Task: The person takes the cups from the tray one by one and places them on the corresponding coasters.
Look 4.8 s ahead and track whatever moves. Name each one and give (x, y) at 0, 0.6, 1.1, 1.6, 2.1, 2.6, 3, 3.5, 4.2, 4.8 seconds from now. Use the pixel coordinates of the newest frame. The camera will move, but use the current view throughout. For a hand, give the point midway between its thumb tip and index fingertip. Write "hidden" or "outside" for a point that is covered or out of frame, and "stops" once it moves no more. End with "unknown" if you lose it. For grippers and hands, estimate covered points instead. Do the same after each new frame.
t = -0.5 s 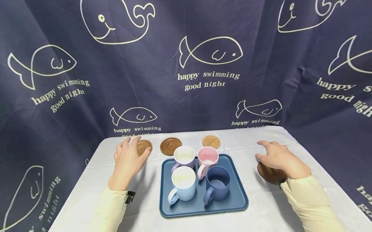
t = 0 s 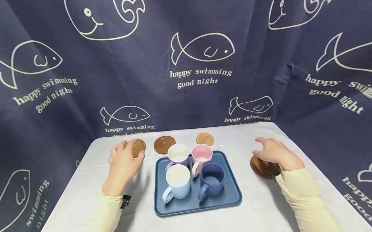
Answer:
dark brown round wooden coaster: (264, 167) (264, 167) (264, 167) (264, 166) (264, 166) (264, 166) (264, 166) (263, 166) (258, 155) (253, 146)
right hand: (260, 146) (260, 149) (260, 157) (260, 162) (259, 163) (260, 163) (259, 164) (259, 163) (255, 154) (250, 143)

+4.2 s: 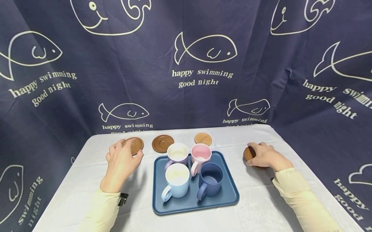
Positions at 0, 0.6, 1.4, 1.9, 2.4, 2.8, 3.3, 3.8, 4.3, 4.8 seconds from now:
dark brown round wooden coaster: (256, 156) (251, 146) (242, 138) (240, 137) (238, 137) stops
right hand: (253, 155) (248, 144) (239, 136) (237, 135) (235, 135) (234, 135) (232, 135) (232, 136) (233, 132) (234, 126)

